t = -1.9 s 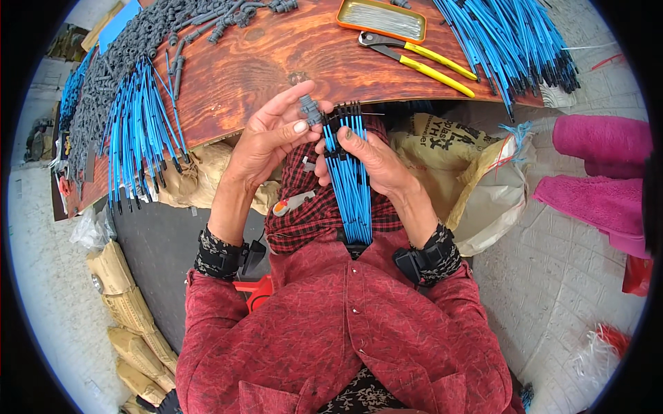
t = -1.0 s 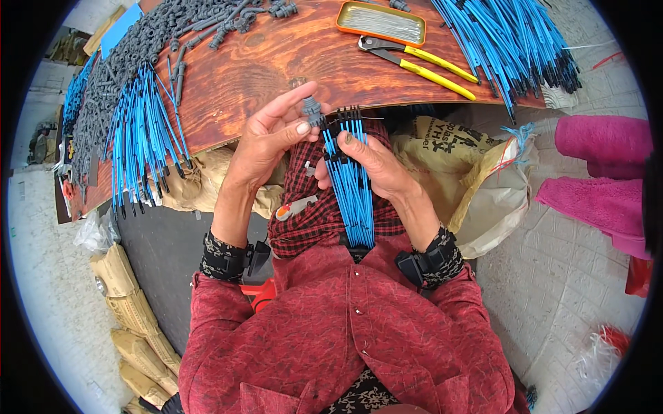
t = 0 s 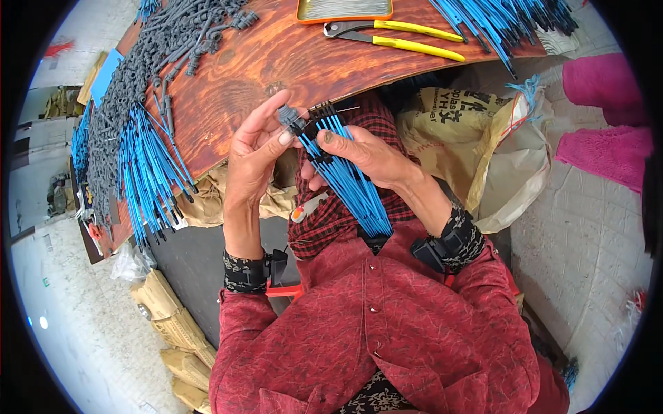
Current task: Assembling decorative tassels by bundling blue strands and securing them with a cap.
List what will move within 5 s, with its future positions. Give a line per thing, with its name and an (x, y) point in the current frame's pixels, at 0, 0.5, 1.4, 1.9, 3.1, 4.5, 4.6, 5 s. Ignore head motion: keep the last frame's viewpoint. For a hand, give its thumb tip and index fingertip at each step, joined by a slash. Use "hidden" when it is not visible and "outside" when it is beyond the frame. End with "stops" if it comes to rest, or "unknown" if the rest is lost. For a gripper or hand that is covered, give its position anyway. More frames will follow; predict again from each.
bundle of blue strands with gray cap: (342, 174) (343, 177) (340, 179) (335, 182) (323, 187) (282, 186) (294, 187) (305, 191)
left hand: (290, 135)/(285, 93) (297, 148)/(283, 96) (302, 152)/(276, 104) (291, 148)/(275, 109) (272, 159)/(260, 113) (232, 158)/(212, 102) (249, 152)/(228, 111) (265, 163)/(256, 128)
right hand: (324, 134)/(303, 150) (326, 139)/(312, 157) (321, 144)/(309, 157) (312, 148)/(296, 141) (300, 152)/(301, 160) (260, 142)/(260, 132) (271, 145)/(271, 137) (285, 152)/(285, 159)

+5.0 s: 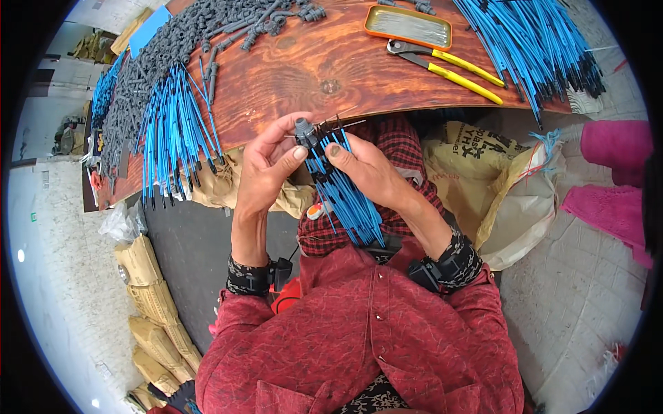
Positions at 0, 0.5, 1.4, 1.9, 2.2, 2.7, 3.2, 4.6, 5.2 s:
bundle of blue strands with gray cap: (338, 187) (339, 192) (313, 161) (309, 144) (303, 163) (304, 161) (311, 160) (314, 168) (314, 174)
left hand: (308, 151)/(305, 116) (309, 156)/(308, 120) (270, 120)/(263, 68) (260, 93)/(249, 46) (264, 130)/(264, 90) (261, 134)/(269, 94) (277, 135)/(286, 92) (282, 148)/(291, 107) (285, 161)/(297, 111)
right hand: (330, 146)/(323, 154) (329, 151)/(324, 160) (300, 123)/(296, 104) (292, 94)/(292, 81) (290, 128)/(292, 126) (288, 126)/(286, 133) (302, 124)/(296, 121) (305, 146)/(310, 134) (309, 147)/(310, 137)

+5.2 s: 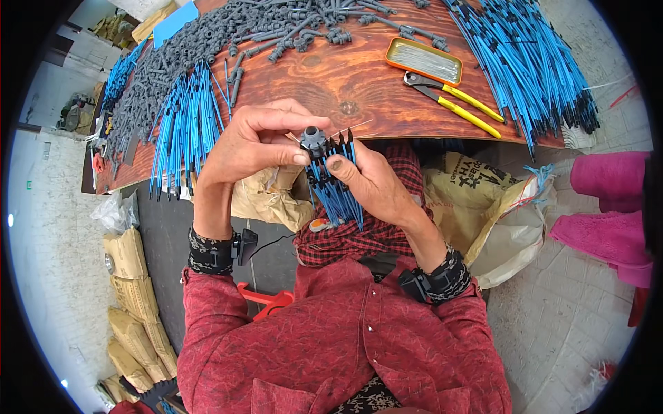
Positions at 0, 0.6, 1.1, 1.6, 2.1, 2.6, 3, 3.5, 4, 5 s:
bundle of blue strands with gray cap: (330, 184) (332, 176) (327, 183) (333, 187) (342, 187) (335, 189) (333, 183) (335, 181) (336, 182) (322, 162)
left hand: (308, 169)/(324, 125) (303, 161)/(325, 124) (289, 162)/(315, 126) (306, 158)/(324, 119) (315, 159)/(337, 121) (307, 162)/(326, 128) (308, 155)/(322, 121) (310, 154)/(331, 120) (310, 159)/(333, 121) (293, 131)/(292, 85)
right hand: (330, 159)/(328, 151) (329, 153)/(322, 130) (320, 162)/(312, 131) (329, 159)/(315, 135) (337, 162)/(326, 148) (332, 164)/(317, 156) (330, 154)/(321, 156) (335, 150)/(332, 139) (333, 150)/(317, 130) (321, 139)/(319, 107)

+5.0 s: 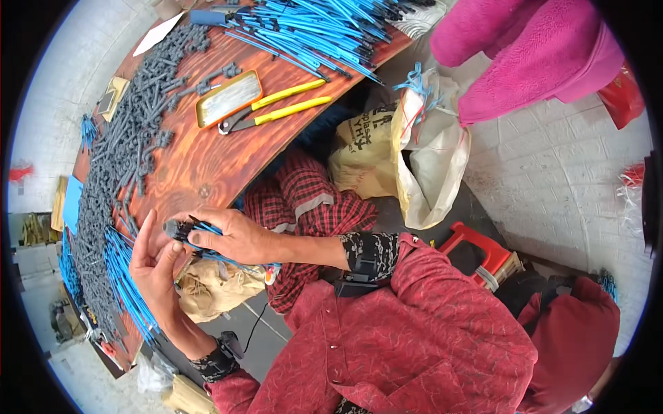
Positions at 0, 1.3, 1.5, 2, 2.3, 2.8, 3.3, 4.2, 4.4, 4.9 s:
bundle of blue strands with gray cap: (210, 246) (213, 250) (213, 252) (213, 254) (211, 254) (216, 254) (221, 257) (221, 263) (219, 259) (221, 256)
left hand: (177, 243)/(154, 211) (184, 236)/(174, 215) (185, 237)/(177, 216) (185, 242)/(180, 221) (184, 242)/(180, 220) (186, 244)/(181, 221) (189, 249)/(185, 225) (191, 255)/(189, 229) (192, 252)/(182, 221) (189, 246)/(182, 218)
right hand: (191, 237)/(176, 214) (203, 240)/(203, 221) (204, 238)/(208, 224) (203, 238)/(209, 227) (205, 238)/(213, 227) (205, 237)/(214, 227) (212, 242)/(224, 235) (209, 241)/(223, 236) stops

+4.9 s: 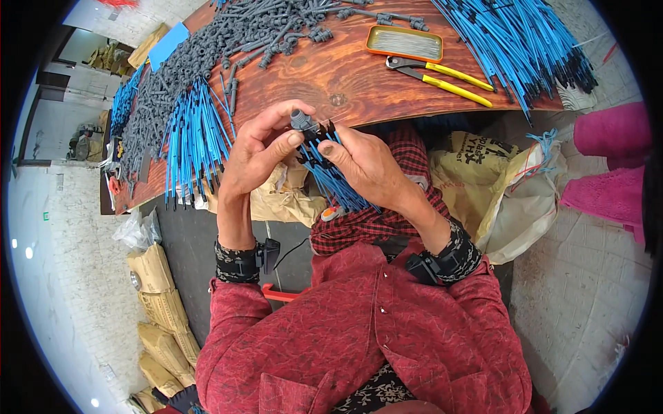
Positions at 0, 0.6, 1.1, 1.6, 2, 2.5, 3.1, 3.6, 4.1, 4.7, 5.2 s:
left hand: (303, 138)/(309, 110) (305, 145)/(317, 120) (322, 156)/(325, 120) (324, 146)/(325, 119) (305, 135)/(312, 108) (305, 132)/(301, 103) (307, 135)/(306, 108) (300, 129)/(303, 104) stops
right hand: (320, 145)/(334, 147) (323, 149)/(338, 150) (327, 155)/(337, 152) (329, 148)/(333, 144) (311, 145)/(320, 136) (309, 145)/(318, 129) (315, 139)/(329, 142) (310, 144)/(329, 133) (312, 145)/(335, 130) (325, 146)/(336, 140) (328, 144)/(336, 141)

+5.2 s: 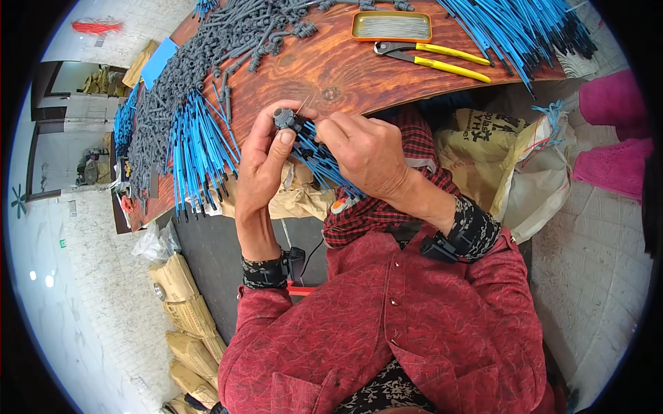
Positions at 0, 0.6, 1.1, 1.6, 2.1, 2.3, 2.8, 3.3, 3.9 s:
bundle of blue strands with gray cap: (315, 156) (307, 169) (296, 181) (300, 177) (303, 174) (306, 179) (309, 188) (309, 183) (301, 179)
left hand: (294, 129)/(298, 103) (292, 152)/(284, 131) (282, 176)/(277, 150) (286, 164)/(284, 140) (292, 162)/(290, 140) (296, 168)/(292, 144) (302, 172)/(292, 158) (301, 161)/(287, 146) (293, 167)/(281, 138)
right hand: (326, 141)/(333, 137) (316, 166)/(322, 159) (302, 176)/(310, 170) (310, 166)/(315, 161) (312, 164)/(315, 158) (315, 167)/(316, 160) (316, 176)/(319, 170) (311, 169)/(318, 168) (312, 185)/(307, 153)

